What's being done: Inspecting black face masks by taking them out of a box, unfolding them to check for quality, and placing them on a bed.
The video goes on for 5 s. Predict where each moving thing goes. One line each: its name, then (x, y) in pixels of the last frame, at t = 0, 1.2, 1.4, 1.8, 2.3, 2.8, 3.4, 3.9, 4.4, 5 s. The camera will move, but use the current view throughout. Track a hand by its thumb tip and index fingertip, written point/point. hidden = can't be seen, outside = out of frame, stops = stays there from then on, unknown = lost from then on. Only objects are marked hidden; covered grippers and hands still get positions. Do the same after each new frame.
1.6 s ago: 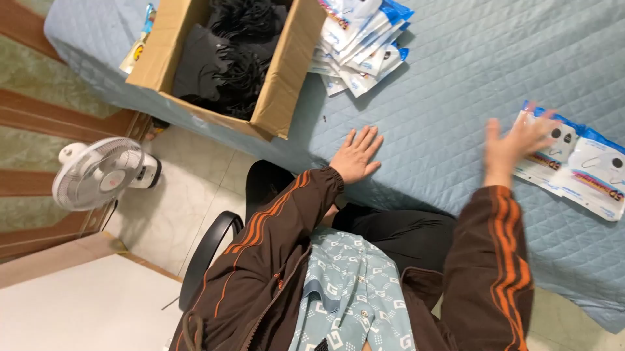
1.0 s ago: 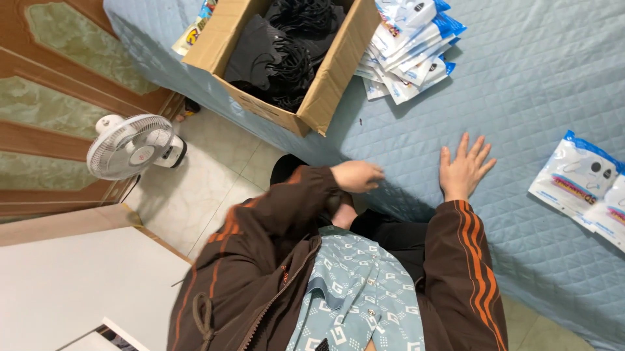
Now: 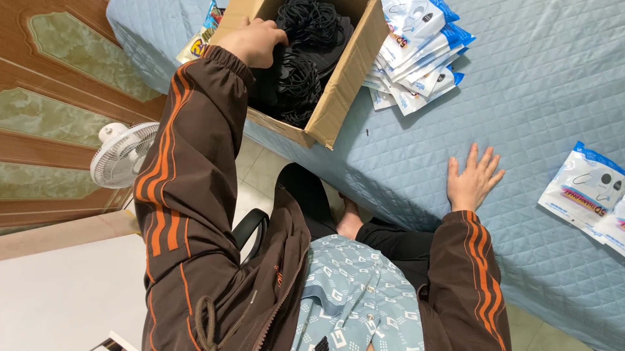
stack of black face masks: (278, 66) (246, 49) (246, 40) (249, 36) (302, 45) (413, 129) (421, 139) (420, 144) (432, 156) (434, 163)
small bunch of black face masks: hidden hidden hidden hidden hidden (279, 69) (283, 63) (342, 82) (431, 157) hidden
left hand: (261, 53)/(289, 41) (226, 47)/(231, 22) (225, 35)/(189, 23) (223, 32)/outside (283, 42)/(292, 4) (381, 128)/(377, 115) (258, 66)/(262, 75) (316, 68)/(323, 45) (415, 135)/(445, 112) (435, 156)/(410, 134)
right hand: (453, 157)/(476, 144) (453, 156)/(475, 143) (453, 156)/(476, 142) (452, 158)/(475, 144) (446, 155)/(462, 143) (422, 146)/(422, 133) (434, 151)/(430, 139) (439, 156)/(432, 142) (444, 160)/(428, 155) (468, 171)/(439, 160)

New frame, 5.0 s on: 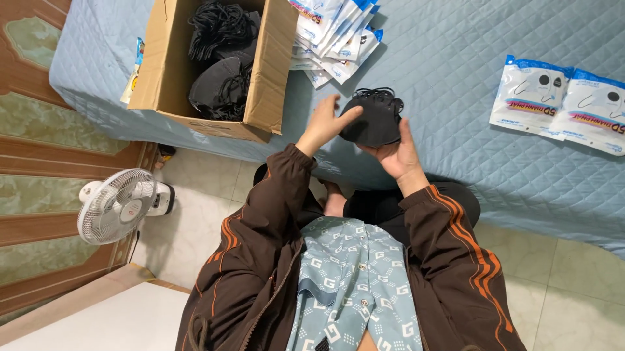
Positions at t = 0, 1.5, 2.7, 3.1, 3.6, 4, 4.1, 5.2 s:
stack of black face masks: (373, 119) (399, 115) (429, 110) (427, 113) (427, 113) (426, 113) (425, 112) (419, 115)
black face mask: hidden (396, 113) (363, 118) (370, 121) stops
left hand: (365, 110)/(343, 100) (378, 117)/(363, 113) (345, 118)/(344, 116) (352, 125)/(349, 117) (370, 102)/(374, 76) (389, 126)/(387, 100) (391, 125)/(387, 98) (383, 100)/(383, 79)
right hand: (405, 115)/(379, 115) (413, 125)/(411, 115) (438, 126)/(441, 115) (437, 126)/(439, 114) (437, 126)/(438, 114) (437, 126)/(437, 115) (436, 126)/(437, 115) (429, 126)/(430, 114)

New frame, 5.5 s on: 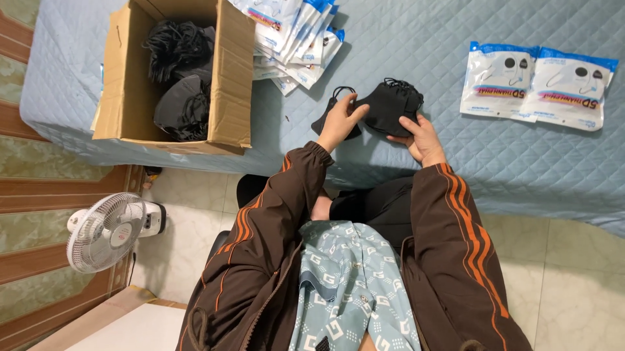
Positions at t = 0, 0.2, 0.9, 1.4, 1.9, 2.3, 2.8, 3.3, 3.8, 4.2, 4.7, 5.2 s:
stack of black face masks: (390, 108) (388, 111) (390, 112) (389, 114) (388, 115) (385, 114) (385, 119) (373, 123) (360, 128) (382, 117) (400, 110) (403, 113)
black face mask: hidden (381, 113) (329, 117) (337, 125) (331, 126) (323, 125) (323, 125) (323, 125) (323, 125) (323, 125) (323, 125) hidden
black face mask: hidden hidden hidden hidden hidden hidden hidden hidden (349, 128) (322, 101) (313, 90) (341, 115)
left hand: (368, 107)/(357, 95) (364, 114)/(357, 112) (321, 114)/(320, 107) (326, 121)/(325, 108) (326, 125)/(327, 107) (337, 124)/(330, 98) (355, 136)/(350, 110) (346, 118)/(341, 101) (341, 125)/(340, 119) (308, 107)/(310, 101) (301, 90)/(303, 79) (328, 116)/(327, 107)
right hand: (400, 117)/(401, 107) (399, 118)/(400, 108) (399, 116)/(400, 112) (400, 118)/(401, 114) (398, 119)/(399, 116) (396, 119)/(396, 114) (395, 123)/(395, 117) (386, 125)/(387, 119) (379, 130)/(372, 124) (399, 123)/(395, 120) (413, 119)/(415, 114) (417, 121)/(420, 119)

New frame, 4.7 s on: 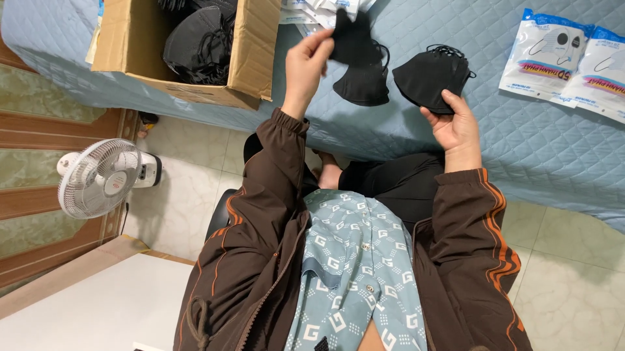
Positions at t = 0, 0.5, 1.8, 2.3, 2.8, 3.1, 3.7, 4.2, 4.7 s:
stack of black face masks: (431, 80) (435, 84) (392, 63) (395, 68) (389, 89) (390, 88) (433, 65) (427, 68) (405, 68)
black face mask: (353, 42) (366, 79) (369, 84) (369, 84) (369, 84) (369, 84) (369, 84) hidden hidden
black face mask: hidden hidden hidden hidden (390, 84) (389, 85) (377, 23) (368, 85) (369, 82)
left hand: (327, 43)/(331, 31) (347, 79)/(347, 69) (368, 110)/(355, 55) (356, 75)/(352, 51) (374, 84)/(371, 77) (365, 85)/(353, 79) (349, 37)/(349, 27) (352, 85)/(350, 68) (359, 111)/(352, 57)
right hand: (444, 92)/(446, 87) (448, 95)/(452, 93) (403, 72)/(405, 63) (408, 79)/(410, 66) (410, 88)/(393, 85) (402, 93)/(394, 84) (441, 78)/(436, 70) (438, 79)/(428, 71) (415, 78)/(409, 67)

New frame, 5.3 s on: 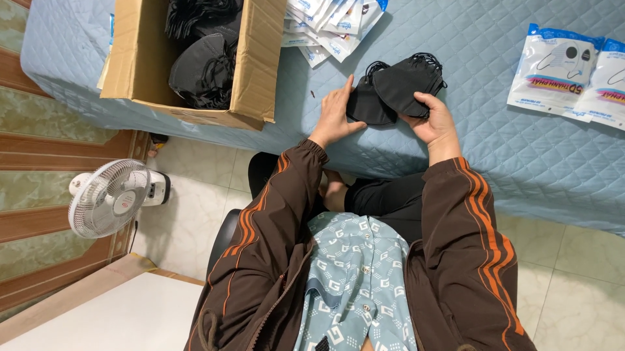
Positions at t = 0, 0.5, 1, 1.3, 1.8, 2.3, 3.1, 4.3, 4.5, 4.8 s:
stack of black face masks: (407, 86) (413, 85) (420, 80) (398, 87) (386, 92) (408, 94) (421, 101) (390, 116) (392, 120) (398, 119)
black face mask: hidden hidden hidden hidden (377, 90) (348, 89) (371, 99) (363, 91) stops
left hand: (365, 126)/(351, 75) (369, 124)/(351, 69) (357, 134)/(340, 81) (354, 102)/(343, 76) (356, 87)/(350, 93) (317, 86)/(321, 80) (352, 97)/(348, 90) (339, 107)/(327, 89) (338, 108)/(326, 89) (330, 106)/(326, 93)
right hand: (417, 95)/(411, 85) (422, 93)/(418, 82) (428, 89)/(427, 78) (411, 94)/(405, 76) (399, 97)/(392, 89) (415, 102)/(408, 90) (430, 113)/(424, 104) (400, 126)/(396, 114) (401, 129)/(397, 118) (406, 129)/(403, 116)

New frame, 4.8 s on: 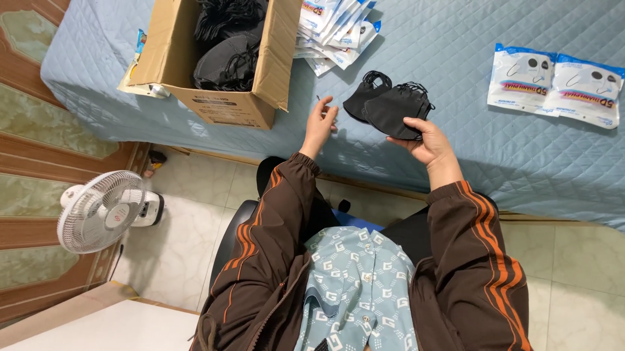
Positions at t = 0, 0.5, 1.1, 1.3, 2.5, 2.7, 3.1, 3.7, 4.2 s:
stack of black face masks: (396, 112) (387, 120) (388, 129) (391, 127) (422, 111) (420, 101) (409, 111) (423, 115) (425, 117)
black face mask: hidden (386, 118) (388, 131) (391, 128) (373, 103) (377, 104) (380, 118) stops
left hand: (336, 106)/(332, 98) (369, 118)/(362, 114) (356, 124)/(359, 119) (360, 122)/(361, 117) (357, 101)/(349, 94) (360, 104)/(353, 98) (367, 118)/(362, 109) (365, 139)/(350, 96) (372, 119)/(365, 98)
right hand: (405, 119)/(401, 110) (399, 128)/(394, 118) (403, 135)/(397, 125) (406, 134)/(400, 123) (430, 121)/(427, 110) (424, 110)/(427, 100) (416, 119)/(420, 109) (429, 125)/(433, 112) (430, 125)/(429, 111)

